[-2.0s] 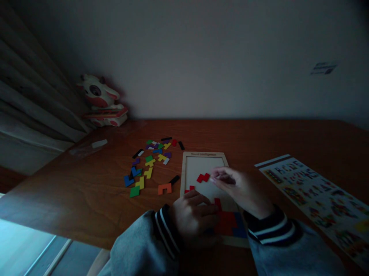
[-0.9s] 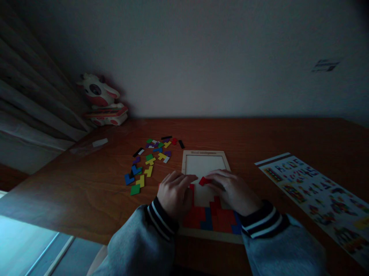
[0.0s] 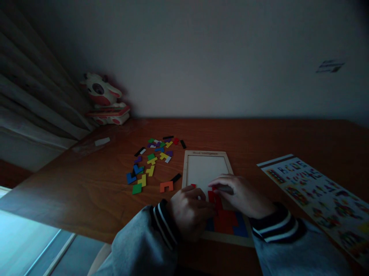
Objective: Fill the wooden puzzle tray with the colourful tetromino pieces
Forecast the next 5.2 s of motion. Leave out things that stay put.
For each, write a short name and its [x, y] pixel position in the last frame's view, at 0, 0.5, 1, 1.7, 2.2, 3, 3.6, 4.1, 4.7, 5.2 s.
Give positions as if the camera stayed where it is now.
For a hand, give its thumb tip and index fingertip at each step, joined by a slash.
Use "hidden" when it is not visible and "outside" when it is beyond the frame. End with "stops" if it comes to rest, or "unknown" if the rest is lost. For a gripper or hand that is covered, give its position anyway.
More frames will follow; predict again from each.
green square puzzle piece: [151, 156] [151, 156] [151, 156] [151, 156] [151, 156] [151, 156] [154, 164] [156, 162] [178, 167] [204, 191]
green square puzzle piece: [137, 189] [137, 189] [137, 189] [137, 189] [137, 189] [137, 189] [137, 186] [129, 173] [157, 170] [190, 176]
left hand: [204, 218]/[216, 216] [204, 219]/[215, 216] [203, 221]/[213, 218] [205, 223]/[214, 218] [159, 188]/[163, 177] [140, 195]/[137, 185] [140, 193]/[136, 186] [136, 173]/[135, 172] [163, 173]/[162, 167] [193, 178]/[193, 173]
right hand: [216, 191]/[206, 187] [212, 194]/[208, 189] [213, 193]/[210, 189] [212, 194]/[211, 193] [214, 184]/[214, 185] [154, 160]/[156, 155] [148, 164]/[154, 159] [154, 168]/[157, 161] [177, 167]/[179, 164] [206, 191]/[202, 187]

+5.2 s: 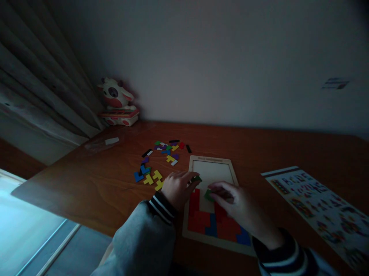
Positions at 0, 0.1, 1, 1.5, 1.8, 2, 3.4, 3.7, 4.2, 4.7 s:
green square puzzle piece: [209, 195] [208, 201] [207, 206] stops
green square puzzle piece: [196, 179] [196, 179] [197, 184] [197, 184] [197, 184] [199, 185] [208, 196] [208, 196] [205, 193] [205, 193]
left hand: [199, 181]/[199, 177] [199, 180]/[199, 176] [199, 184]/[199, 181] [199, 185]/[200, 182] [199, 184]/[201, 182] [201, 186]/[204, 183] [204, 192]/[206, 193] [205, 192]/[207, 194] [166, 164]/[170, 160] [146, 156]/[146, 151]
right hand: [211, 195]/[207, 191] [209, 199]/[205, 197] [209, 202]/[210, 200] [209, 203]/[211, 200] [210, 201]/[212, 200] [214, 193]/[213, 194] [212, 192]/[209, 192] [212, 193]/[209, 193] [212, 191]/[209, 189] [211, 190]/[208, 189]

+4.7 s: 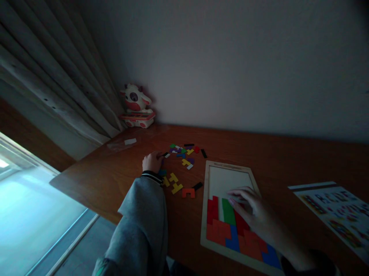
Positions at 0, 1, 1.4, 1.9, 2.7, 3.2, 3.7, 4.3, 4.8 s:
black bar puzzle piece: [164, 154] [228, 184] [218, 190] [217, 198] [218, 206] stops
left hand: [162, 157]/[162, 153] [214, 185]/[216, 184] [210, 193]/[215, 183] [209, 194]/[216, 188] [212, 197]/[221, 194] [216, 208]/[227, 209] [215, 213]/[231, 213] [218, 224]/[237, 229] [203, 185]/[212, 183]
right hand: [231, 199]/[227, 197] [231, 180]/[228, 177] [220, 184]/[216, 181] [217, 189]/[214, 187] [232, 192]/[229, 191] [238, 211]/[234, 204] [239, 211]/[236, 205] [238, 213]/[235, 205] [251, 194]/[248, 194]

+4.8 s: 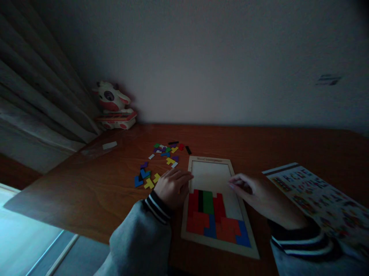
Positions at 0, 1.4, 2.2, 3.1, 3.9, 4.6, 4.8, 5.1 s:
black bar puzzle piece: [182, 184] [182, 184] [182, 184] [181, 183] [177, 176] [155, 170] [154, 173] [150, 174]
black bar puzzle piece: [174, 143] [174, 143] [174, 143] [174, 143] [174, 143] [174, 143] [170, 145] [169, 149]
left hand: [187, 183]/[195, 179] [164, 162]/[164, 161] [164, 163]/[164, 162] [187, 182]/[186, 182] [178, 177]/[183, 178] [155, 171]/[158, 171] [155, 172]/[158, 173] [148, 176]/[152, 172]
right hand: [230, 185]/[228, 185] [233, 177]/[232, 180] [230, 180]/[230, 185] [235, 180]/[231, 176] [192, 155]/[193, 156] [181, 144]/[182, 140] [170, 148]/[174, 143] [162, 165]/[167, 154]

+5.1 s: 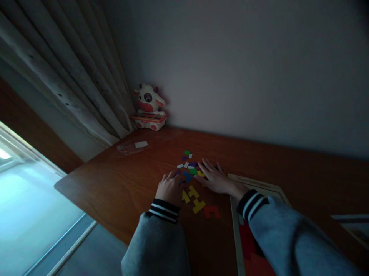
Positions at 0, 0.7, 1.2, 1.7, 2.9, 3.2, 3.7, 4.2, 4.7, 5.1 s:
black bar puzzle piece: [182, 182] [181, 184] [179, 183] [177, 182] [178, 182] [180, 183] [179, 182] [177, 176] [263, 212] [285, 229]
black bar puzzle piece: hidden hidden hidden [217, 175] [208, 179] [210, 178] [223, 173] [337, 216] [335, 242] [331, 255]
black bar puzzle piece: [202, 159] [202, 172] [203, 184] [203, 184] [206, 181] [207, 180] [220, 176] [323, 214] [319, 237] [314, 251]
yellow T-shaped puzzle piece: [201, 174] [221, 205] stops
green square puzzle piece: [187, 153] [186, 157] [189, 173] stops
left hand: [182, 185]/[185, 181] [181, 186]/[184, 184] [184, 186]/[187, 183] [176, 177]/[177, 174] [177, 188]/[181, 180] [179, 188]/[184, 179] [178, 188]/[184, 179] [181, 178]/[183, 175] [276, 222]/[277, 214] [296, 247]/[304, 240]
right hand: [196, 175]/[199, 163] [179, 165]/[182, 159] [205, 180]/[201, 175] [221, 179]/[220, 179] [207, 184]/[205, 182] [206, 185]/[204, 182] [228, 181]/[226, 178] [329, 221]/[319, 196] [326, 246]/[307, 230] [315, 261]/[304, 250]

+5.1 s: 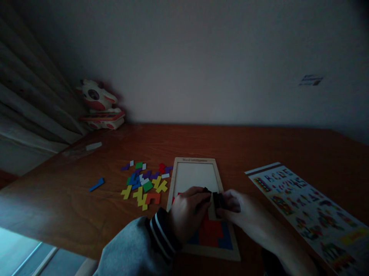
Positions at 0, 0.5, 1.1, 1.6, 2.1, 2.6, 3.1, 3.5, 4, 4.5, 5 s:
black bar puzzle piece: [205, 192] [207, 197] [208, 200] hidden hidden hidden hidden [208, 202] [188, 192] [217, 180] [206, 186]
black bar puzzle piece: [220, 202] [220, 206] [217, 206] [219, 209] stops
left hand: [207, 204]/[213, 196] [206, 210]/[213, 198] [213, 214]/[211, 204] [214, 215]/[215, 215] [210, 211]/[212, 211] [213, 216]/[214, 216] [216, 221]/[217, 220] [209, 210]/[216, 206] [192, 194]/[191, 189] [205, 224]/[207, 207] [195, 203]/[199, 198]
right hand: [217, 209]/[215, 204] [222, 198]/[220, 203] [220, 201]/[227, 205] [220, 196]/[220, 198] [213, 197]/[223, 198] [218, 196]/[223, 198] [218, 195]/[223, 197] [219, 194]/[223, 198] [197, 197]/[194, 186] [227, 183]/[226, 184] [216, 188]/[216, 188]

